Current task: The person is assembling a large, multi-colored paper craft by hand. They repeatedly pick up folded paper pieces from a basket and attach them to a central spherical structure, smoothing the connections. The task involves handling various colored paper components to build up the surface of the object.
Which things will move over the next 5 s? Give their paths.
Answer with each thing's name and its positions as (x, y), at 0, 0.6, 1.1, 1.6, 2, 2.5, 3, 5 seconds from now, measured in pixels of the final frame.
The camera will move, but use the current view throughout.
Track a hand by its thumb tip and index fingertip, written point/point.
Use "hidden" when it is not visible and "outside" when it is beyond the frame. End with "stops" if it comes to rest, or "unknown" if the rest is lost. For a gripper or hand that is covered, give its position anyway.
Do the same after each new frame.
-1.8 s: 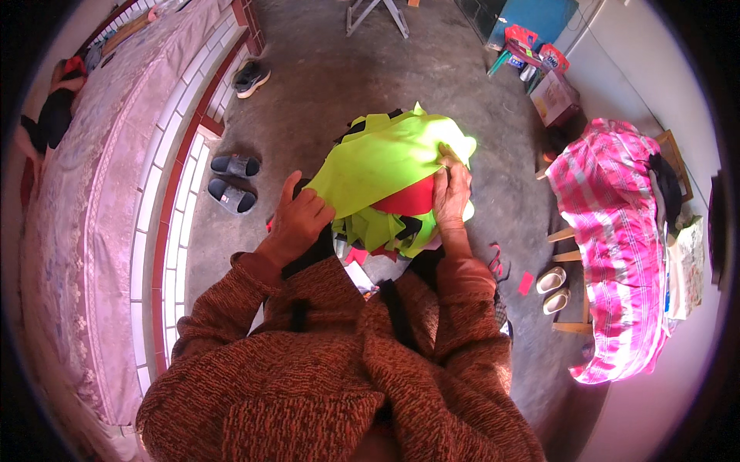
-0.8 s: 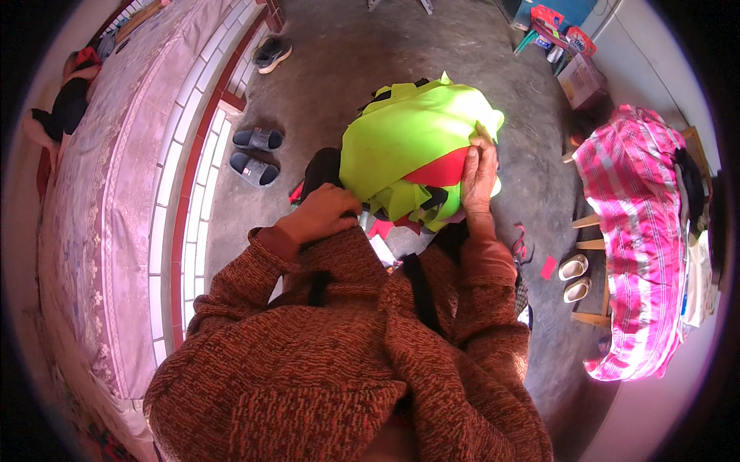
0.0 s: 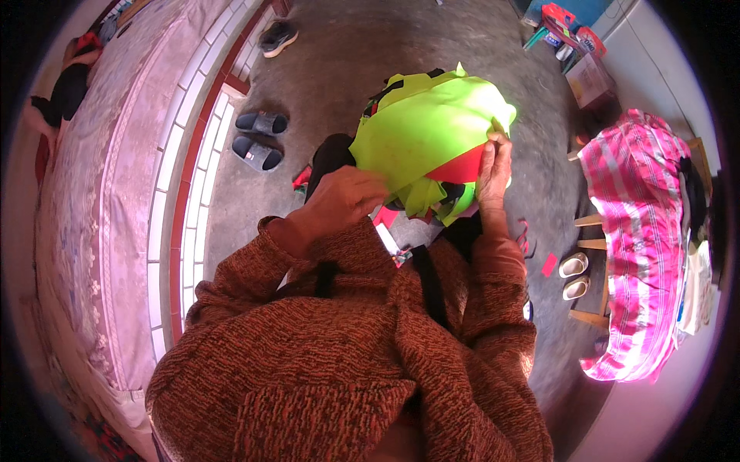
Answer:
wide neon green strip: (425, 133) (444, 125) (463, 105) stops
left hand: (377, 204)/(384, 193) (469, 131)/(478, 109) (459, 126)/(472, 105) (458, 123)/(472, 103) (460, 126)/(463, 101) (462, 125)/(457, 98) (464, 137)/(461, 97) unknown
right hand: (488, 143)/(491, 134) (477, 149)/(486, 136) (545, 299)/(542, 295) (485, 316)/(485, 314) (496, 272)/(495, 270) (491, 285)/(506, 284) (480, 236)/(488, 228) (468, 300)/(469, 299)

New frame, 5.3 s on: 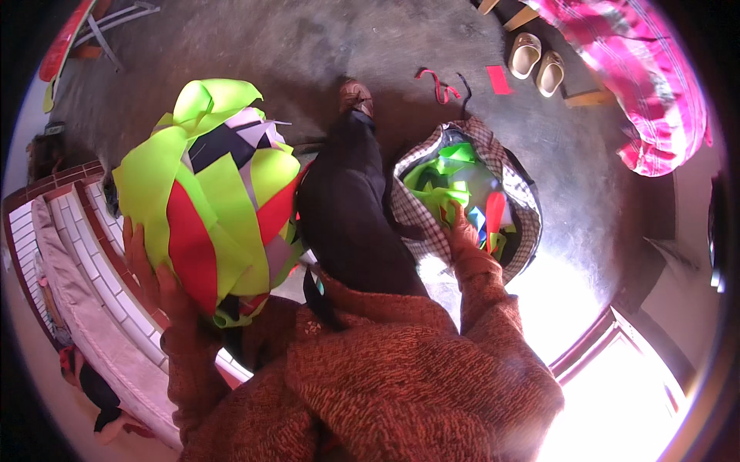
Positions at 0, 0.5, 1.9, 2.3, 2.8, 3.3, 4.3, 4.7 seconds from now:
pointed neon green piece: hidden hidden (468, 196) (478, 195) (514, 191) (108, 56) (191, 179) (191, 179)
left hand: (160, 263)/(142, 223) (157, 250)/(141, 212) (157, 243)/(138, 213) (158, 241)/(139, 212) (166, 237)/(143, 216) (174, 238)/(147, 213) (165, 242)/(159, 206) (163, 252)/(154, 211)
right hand: (443, 226)/(452, 205) (499, 213)/(505, 208) (482, 211)/(475, 211) (478, 212)/(477, 209) (510, 197)/(516, 185) (89, 201)/(59, 120) (228, 277)/(215, 260) (497, 207)/(495, 199)

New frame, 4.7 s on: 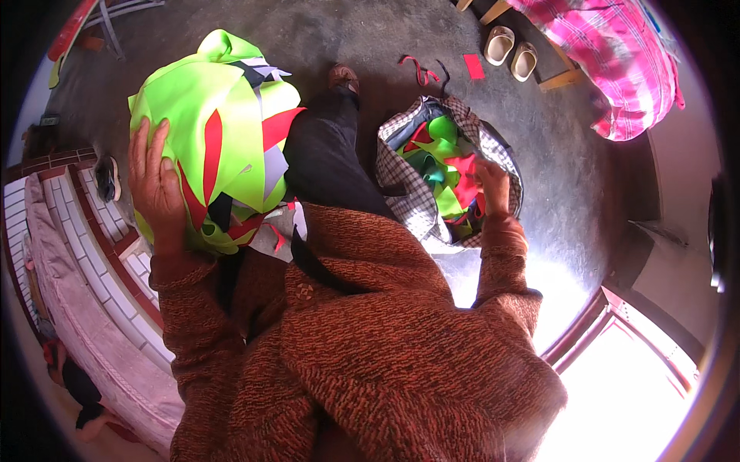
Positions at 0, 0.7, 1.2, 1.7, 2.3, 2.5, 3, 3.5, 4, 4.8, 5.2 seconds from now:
long dark green strip: hidden hidden (443, 158) (478, 131) outside (130, 53) (165, 116) (176, 101) (148, 126) (152, 148) (155, 141)
left hand: (164, 162)/(166, 122) (162, 168)/(159, 135) (162, 167)/(159, 133) (164, 161)/(166, 122) (178, 153)/(173, 119) (182, 158)/(171, 137) (135, 222)/(117, 221) (141, 138)/(130, 133) (96, 167)/(98, 158) (72, 204)/(64, 183) (146, 147)/(147, 141)
right hand: (476, 167)/(474, 161) (431, 170)/(446, 151) (461, 155)/(463, 151) (509, 139)/(487, 122) outside (119, 105)/(91, 98) (180, 205)/(157, 199) (180, 210)/(152, 201) (180, 211)/(154, 203) (187, 207)/(154, 205) (187, 208)/(159, 200)

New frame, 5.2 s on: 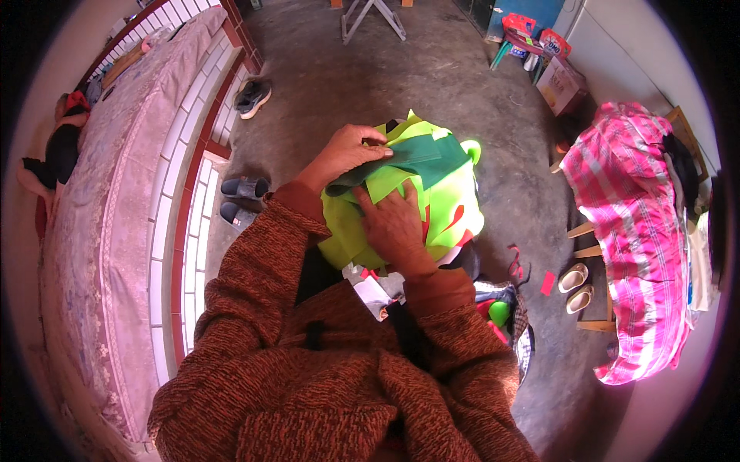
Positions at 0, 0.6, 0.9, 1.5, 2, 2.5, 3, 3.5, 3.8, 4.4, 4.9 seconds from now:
long dark green strip: (405, 159) (407, 159) (412, 156) (394, 147) (331, 137) (322, 119) (319, 112) (369, 85) (377, 80) (390, 99) (403, 102)
left hand: (389, 151)/(385, 145) (392, 154)/(391, 143) (396, 154)/(395, 145) (385, 132)/(384, 130) (306, 98)/(300, 94) (295, 96)/(273, 83) (278, 85)/(273, 77) (355, 34)/(353, 28) (368, 27)/(364, 23) (400, 66)/(394, 60) (423, 71)/(419, 65)

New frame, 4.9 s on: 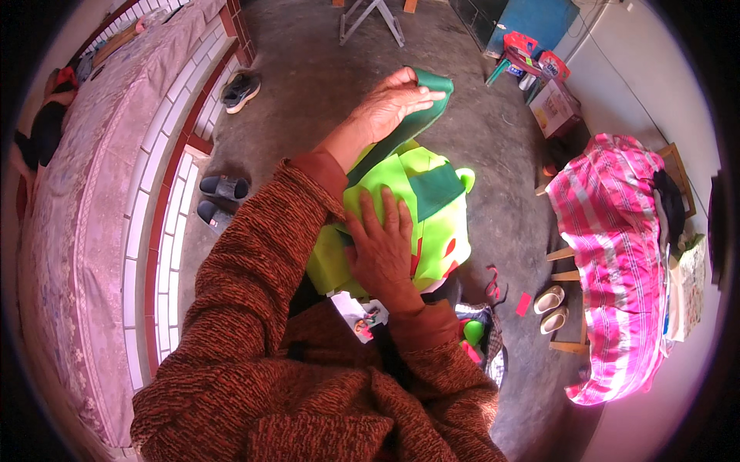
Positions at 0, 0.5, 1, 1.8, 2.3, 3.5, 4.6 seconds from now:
long dark green strip: (405, 127) (391, 134) (389, 155) (432, 187) stops
left hand: (427, 91)/(424, 84) (391, 108)/(390, 101) (369, 158)/(373, 162) (410, 161)/(417, 142) (423, 184)/(427, 157) (431, 186)/(437, 160) (414, 172)/(420, 158)
right hand: (356, 246)/(349, 210) (356, 243)/(347, 214) (357, 240)/(349, 212) (356, 240)/(350, 211) (351, 276)/(345, 253) (423, 366)/(427, 363) (440, 375)/(456, 377)

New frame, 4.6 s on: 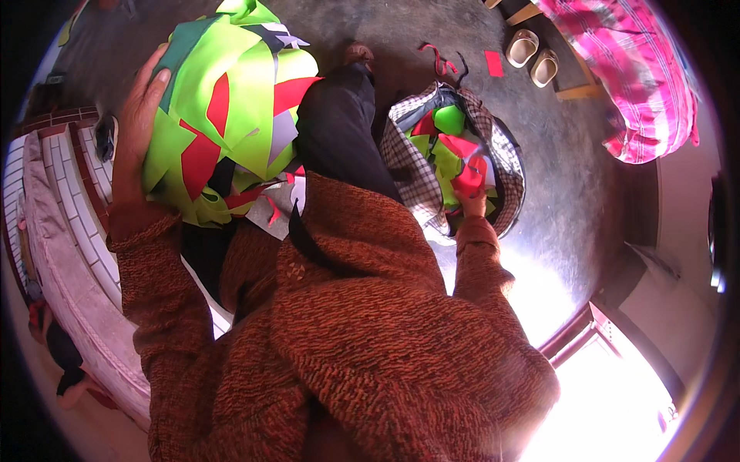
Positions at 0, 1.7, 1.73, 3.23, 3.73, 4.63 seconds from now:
neon green piece: hidden (452, 158) (453, 158) outside (172, 83) (222, 68)
left hand: (161, 70)/(170, 48) (160, 72)/(167, 50) (161, 71)/(167, 49) (67, 137)/(67, 120) (82, 135)/(70, 121) (175, 91)/(178, 60)
right hand: (453, 190)/(474, 181) (454, 178)/(459, 175) (457, 177)/(461, 175) outside (185, 177)/(147, 148) (469, 148)/(467, 144)

